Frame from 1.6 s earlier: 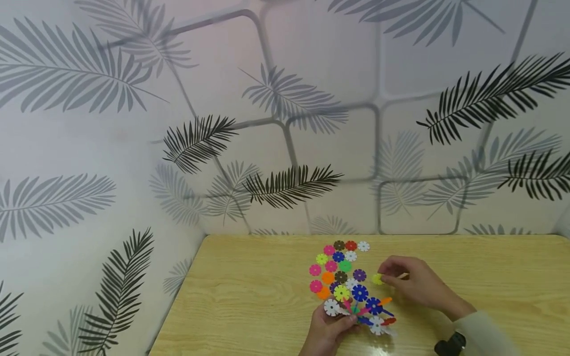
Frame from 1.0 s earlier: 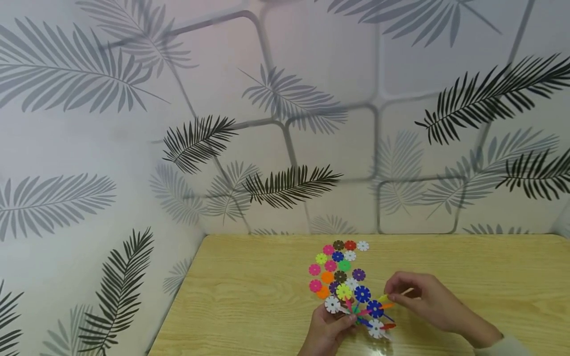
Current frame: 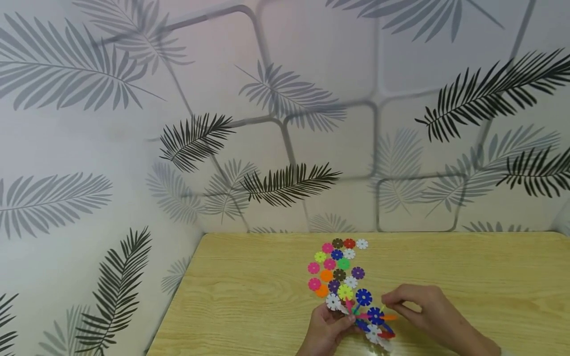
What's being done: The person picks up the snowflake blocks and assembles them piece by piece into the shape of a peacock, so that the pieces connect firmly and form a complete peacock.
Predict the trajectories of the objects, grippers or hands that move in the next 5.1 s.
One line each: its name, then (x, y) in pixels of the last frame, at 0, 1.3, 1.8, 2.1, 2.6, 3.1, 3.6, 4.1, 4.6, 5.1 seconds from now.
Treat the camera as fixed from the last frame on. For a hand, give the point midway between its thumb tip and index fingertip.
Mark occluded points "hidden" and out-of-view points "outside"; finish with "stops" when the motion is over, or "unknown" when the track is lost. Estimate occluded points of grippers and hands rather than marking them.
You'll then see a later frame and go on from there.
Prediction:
yellow snowflake block: (382, 306) (382, 319) (381, 318) (383, 315) (379, 296) (378, 293) (380, 297) stops
purple snowflake block: (357, 273) (357, 273) (357, 273) (357, 273) (357, 273) (357, 273) (358, 272) (365, 280) (377, 289) (389, 292)
right hand: (380, 296) (381, 307) (381, 312) (382, 306) (376, 284) (364, 260) (352, 269) (361, 275) (371, 285) (377, 287)

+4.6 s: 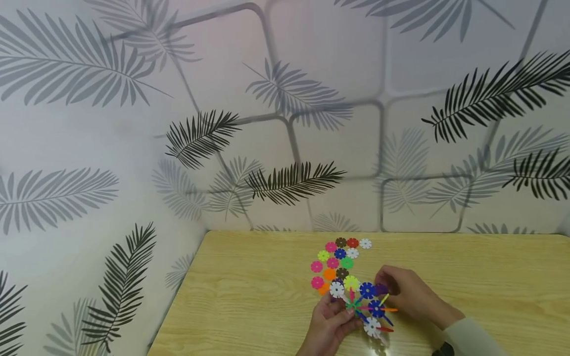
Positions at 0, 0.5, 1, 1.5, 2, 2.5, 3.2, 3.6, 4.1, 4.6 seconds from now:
yellow snowflake block: (384, 300) (386, 299) (388, 303) (387, 306) (388, 307) (389, 309) (390, 311) (392, 312) (391, 312) (389, 307)
purple snowflake block: (380, 289) (393, 292) (400, 291) (387, 296) (386, 295) (386, 295) (385, 299) (385, 299) (384, 298) (381, 293)
left hand: (348, 290) (348, 288) (349, 288) (349, 289) (350, 292) (351, 296) (355, 301) (357, 304) (356, 306) (355, 300)
right hand: (374, 285) (381, 287) (393, 283) (384, 285) (381, 286) (381, 289) (380, 295) (379, 294) (377, 293) (375, 286)

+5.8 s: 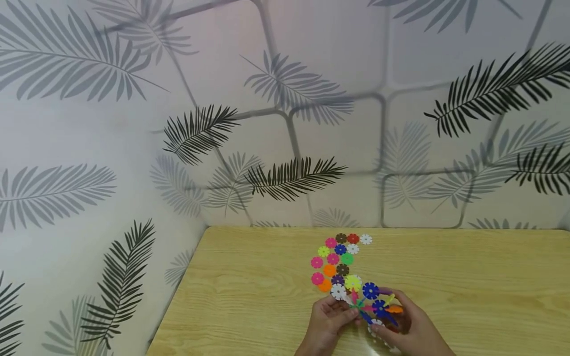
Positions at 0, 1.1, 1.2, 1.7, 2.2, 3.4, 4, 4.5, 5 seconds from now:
multicolored snowflake block assembly: (365, 307) (368, 306) (369, 307) (369, 309) (370, 310) (375, 321) stops
purple snowflake block: (385, 294) hidden hidden hidden hidden (396, 321) (394, 327) (393, 329) (391, 323)
right hand: (367, 296) (369, 290) (372, 286) (380, 285) (381, 292) (381, 301) (381, 306) (380, 307) (379, 300)

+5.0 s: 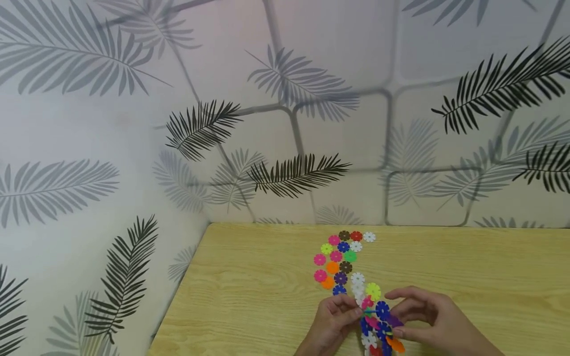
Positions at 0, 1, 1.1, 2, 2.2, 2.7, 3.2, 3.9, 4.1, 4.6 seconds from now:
purple snowflake block: (395, 321) (399, 321) (400, 322) (404, 320) (405, 315) (402, 316) (401, 320) (400, 327) stops
right hand: (383, 299) (385, 305) (388, 307) (391, 303) (393, 298) (387, 303) (386, 306) (383, 309) (383, 311) (383, 306)

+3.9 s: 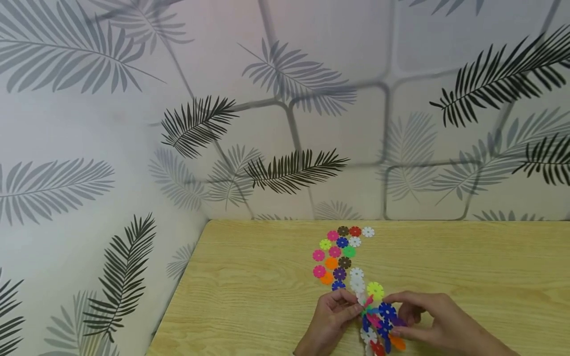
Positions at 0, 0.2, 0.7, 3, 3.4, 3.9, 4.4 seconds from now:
multicolored snowflake block assembly: (377, 318) (377, 320) (376, 317) (370, 309) stops
purple snowflake block: (398, 322) (397, 323) (397, 320) (391, 309) stops
purple snowflake block: (339, 274) (339, 274) (339, 274) hidden (388, 281) (393, 293) (392, 295)
left hand: (355, 294) (355, 294) (355, 294) (348, 286) stops

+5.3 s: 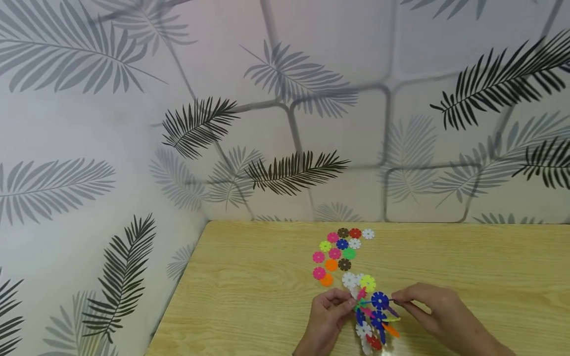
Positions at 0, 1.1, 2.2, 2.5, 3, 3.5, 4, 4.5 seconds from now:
multicolored snowflake block assembly: (371, 311) (349, 300) (340, 298) (347, 304) (364, 315) stops
yellow snowflake block: (392, 319) (367, 311) (356, 311) (363, 320) (380, 334) (376, 336) (370, 339) (371, 336)
purple snowflake block: (392, 311) (370, 302) (359, 302) (367, 312) (385, 327) (383, 331) (378, 337) (377, 333)
purple snowflake block: (392, 300) (374, 292) (364, 291) (372, 302) (391, 317) (390, 326) (386, 332) (385, 327)
white snowflake block: (348, 279) hidden (390, 299) (399, 298) (393, 307) (391, 310) (388, 318) (386, 315)
brown snowflake block: (344, 264) (344, 264) (354, 277) stops
left hand: (350, 289) (331, 278) (323, 277) (330, 284) (346, 290) stops
right hand: (389, 293) (346, 260) (375, 290) (386, 290) (384, 291) (387, 296) (385, 304) (385, 306)

